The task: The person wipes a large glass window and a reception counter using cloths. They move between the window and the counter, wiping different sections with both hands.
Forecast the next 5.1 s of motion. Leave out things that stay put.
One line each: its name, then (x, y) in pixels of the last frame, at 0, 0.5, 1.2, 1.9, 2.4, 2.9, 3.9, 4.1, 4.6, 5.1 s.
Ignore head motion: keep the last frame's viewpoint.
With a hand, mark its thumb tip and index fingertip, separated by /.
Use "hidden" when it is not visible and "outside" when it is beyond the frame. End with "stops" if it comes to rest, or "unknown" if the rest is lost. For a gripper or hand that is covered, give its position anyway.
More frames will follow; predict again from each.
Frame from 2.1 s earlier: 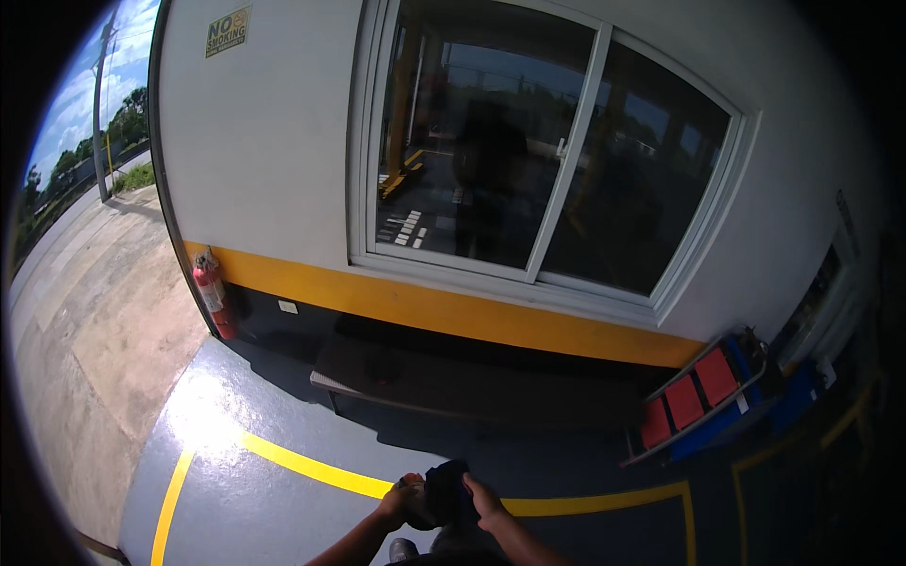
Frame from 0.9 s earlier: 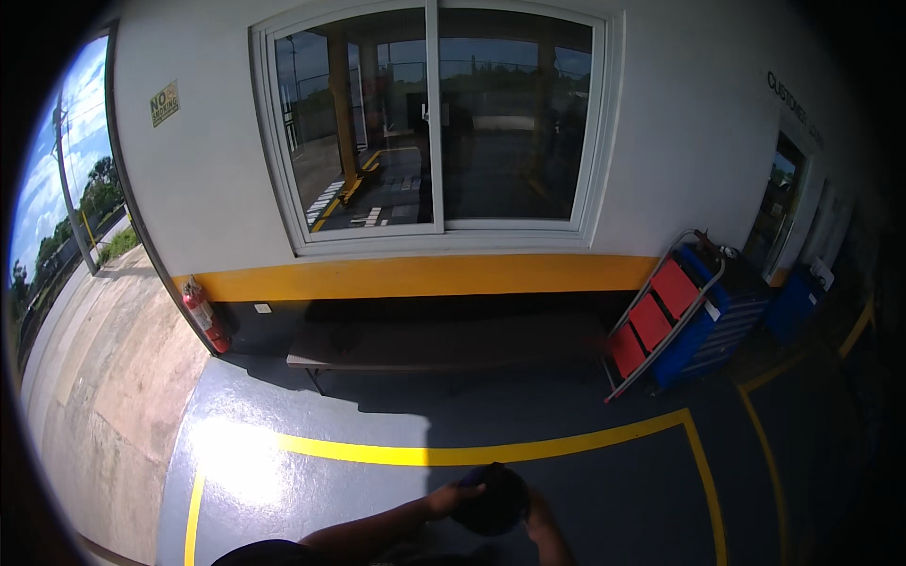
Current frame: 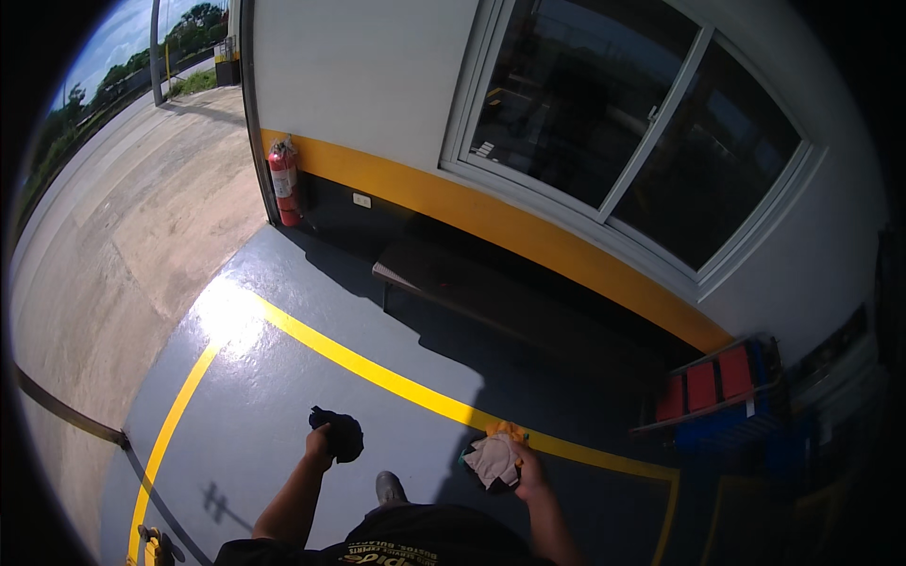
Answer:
black and blue rag with pink patch: (338, 434) (520, 455) (689, 478) (732, 454) (733, 462) (728, 437) (588, 468) (551, 445) (448, 439) (289, 341)
teal and orange rag: (497, 457) (579, 489) (704, 517) (733, 507) (745, 481) (745, 457) (656, 383) (614, 361) (470, 328) (401, 273)
left hand: (332, 425)/(340, 424) (521, 436)/(527, 446) (699, 442)/(692, 465) (739, 430)/(742, 453) (741, 442)/(741, 461) (728, 413)/(733, 424) (563, 469)/(580, 446) (524, 445)/(540, 420) (416, 444)/(427, 420) (254, 351)/(280, 326)
right hand: (515, 442)/(505, 434) (597, 482)/(587, 475) (717, 528)/(713, 500) (745, 519)/(742, 495) (751, 483)/(754, 480) (754, 446)/(748, 444) (674, 353)/(651, 361) (628, 336)/(600, 346) (458, 301)/(449, 328) (397, 247)/(385, 265)

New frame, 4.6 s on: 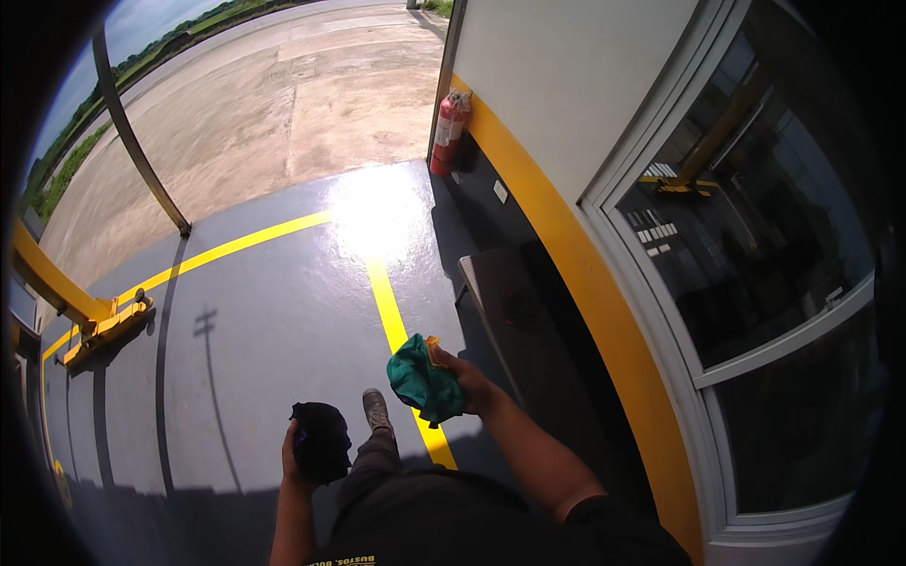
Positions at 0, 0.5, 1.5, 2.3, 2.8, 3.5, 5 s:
black and blue rag with pink patch: (321, 441) (283, 256) (304, 99) (348, 61) (372, 51) (431, 45) (584, 74)
teal and orange rag: (426, 379) (443, 277) (347, 91) (377, 58) (407, 53) (465, 53) (592, 72)
left hand: (291, 417)/(323, 412) (253, 242)/(290, 239) (288, 99)/(305, 94) (340, 56)/(349, 60) (368, 46)/(376, 52) (430, 39)/(435, 46) (589, 72)/(590, 76)
right hand: (436, 345)/(409, 361) (460, 250)/(436, 258) (361, 75)/(345, 83) (385, 54)/(377, 58) (416, 50)/(409, 51) (475, 52)/(471, 52) (597, 70)/(598, 75)

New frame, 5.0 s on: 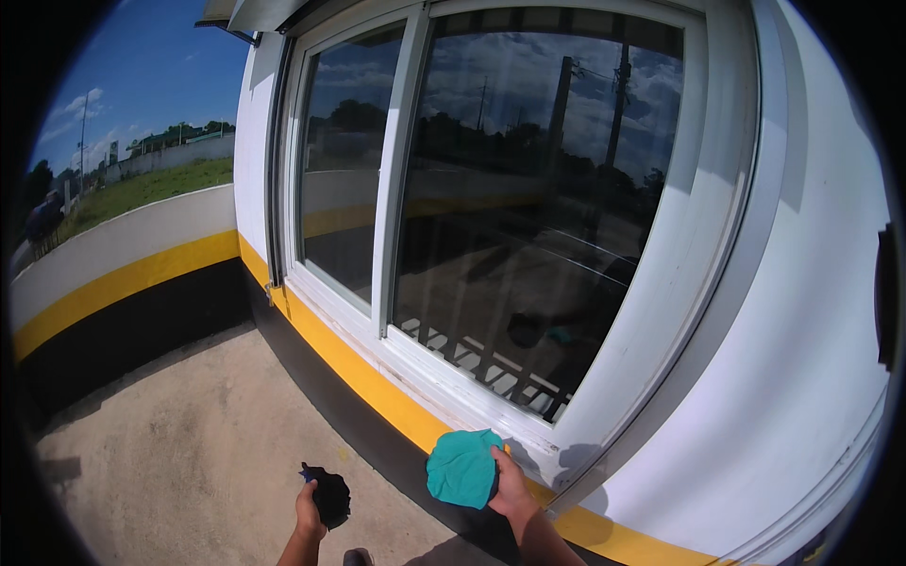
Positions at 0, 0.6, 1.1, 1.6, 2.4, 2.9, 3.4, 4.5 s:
black and blue rag with pink patch: (328, 497) (428, 59) (481, 42) (553, 294) (545, 384) (657, 153) hidden (585, 124)
teal and orange rag: (464, 468) (524, 482) (528, 473) (494, 492) (530, 495) (525, 480) (520, 493) (523, 451)
left hand: (310, 478)/(327, 473) (440, 65)/(419, 56) (533, 47)/(520, 26) (552, 318)/(578, 306) (543, 401)/(564, 394) (671, 159)/(679, 123) (687, 73)/(682, 41) (598, 145)/(602, 116)
right hand: (490, 447)/(469, 446) (553, 457)/(537, 446) (556, 458)/(541, 448) (528, 484)/(516, 474) (561, 493)/(546, 487) (557, 478)/(541, 468) (551, 493)/(540, 481) (552, 447)/(541, 437)

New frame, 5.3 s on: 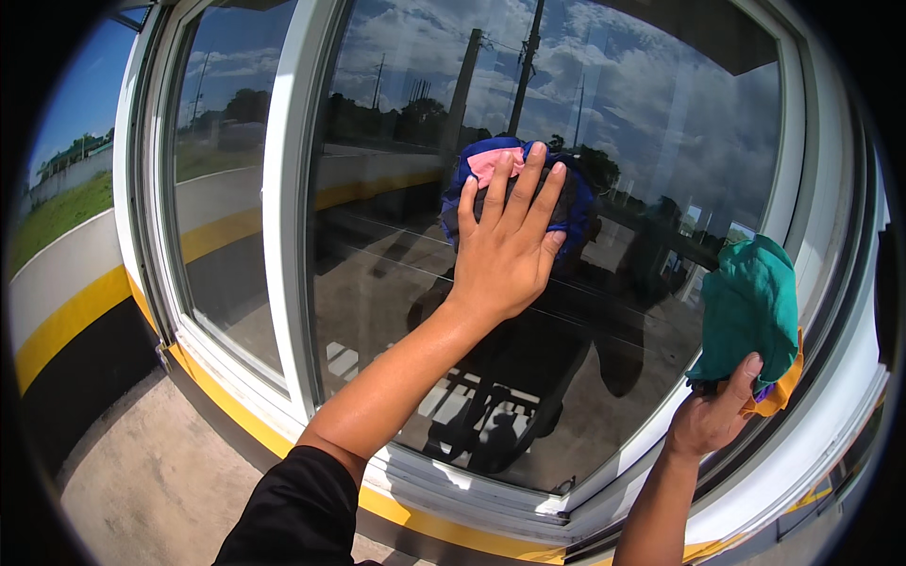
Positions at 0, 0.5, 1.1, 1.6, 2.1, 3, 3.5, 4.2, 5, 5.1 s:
black and blue rag with pink patch: (515, 198) (395, 411) (362, 402) (337, 394) (391, 228) (532, 130) outside (182, 126) (257, 12) outside
teal and orange rag: (749, 323) (478, 429) outside (432, 425) (517, 152) (735, 174) (733, 28) (351, 332) (316, 2) outside
left hand: (557, 233)/(558, 169) (418, 432)/(420, 405) outside (353, 398)/(326, 376) (437, 265)/(404, 209) (583, 175)/(574, 110) outside (177, 138)/(187, 103) (263, 22)/outside outside
right hand: (762, 374)/(763, 331) (461, 455)/(440, 424) outside (433, 438)/(409, 416) (499, 186)/(506, 130) (709, 184)/(746, 160) (710, 12)/(741, 32) (345, 351)/(332, 320) (302, 17)/outside outside

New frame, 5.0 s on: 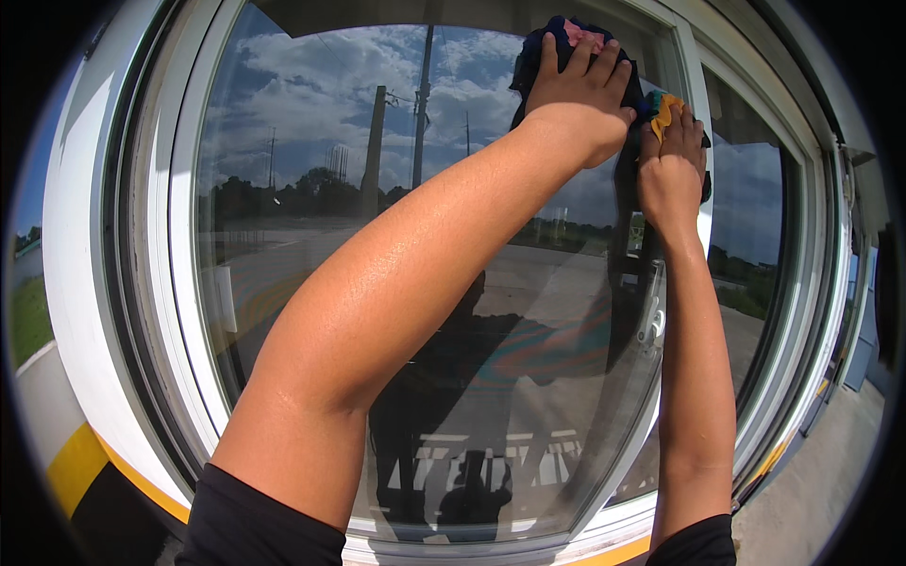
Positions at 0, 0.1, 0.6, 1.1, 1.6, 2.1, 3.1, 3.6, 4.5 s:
black and blue rag with pink patch: (576, 71) (557, 14) (501, 65) (431, 145) (232, 275) (384, 418) (344, 503) (414, 534) (512, 529)
teal and orange rag: (670, 125) (663, 52) (665, 92) (663, 145) (330, 276) (542, 399) (655, 493) (595, 459) (632, 450)
left hand: (619, 107)/(617, 60) (602, 27)/outside (265, 43)/(245, 17) (505, 194)/(488, 125) (254, 288)/(232, 247) (407, 454)/(396, 414) (382, 511)/(368, 492) (430, 531)/(393, 521) (534, 521)/(502, 519)
right hand: (648, 128)/(677, 105) (641, 46)/(668, 39) (284, 38)/outside (639, 149)/(647, 132) (306, 299)/(309, 240) (513, 411)/(548, 377) (656, 502)/(656, 475) (592, 481)/(592, 454) (644, 434)/(641, 424)

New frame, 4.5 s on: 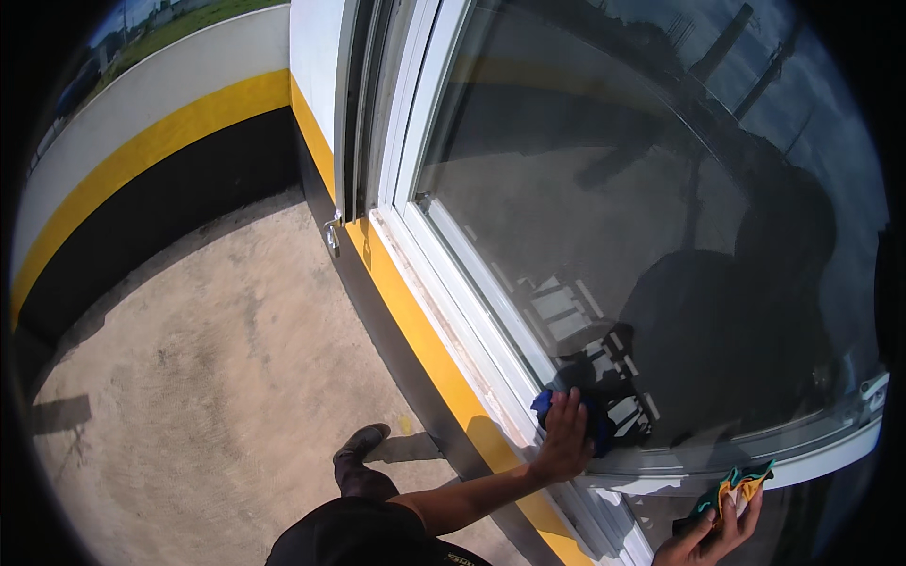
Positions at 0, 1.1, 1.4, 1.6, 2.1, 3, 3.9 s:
black and blue rag with pink patch: (571, 417) (512, 338) (579, 472) (514, 351) (486, 82) (654, 86) (426, 256)
teal and orange rag: (733, 494) (669, 555) (653, 541) (651, 538) (750, 425) hidden hidden
left hand: (590, 434)/(579, 398) (514, 353)/(513, 349) (561, 475)/(571, 472) (500, 362)/(505, 350) (497, 99)/(486, 67) (671, 130)/(702, 74) (417, 268)/(416, 226)
right hand: (760, 494)/(763, 483) outside/(662, 559) (646, 559)/(646, 548) (645, 554)/(653, 538) (720, 439)/(775, 429) unknown

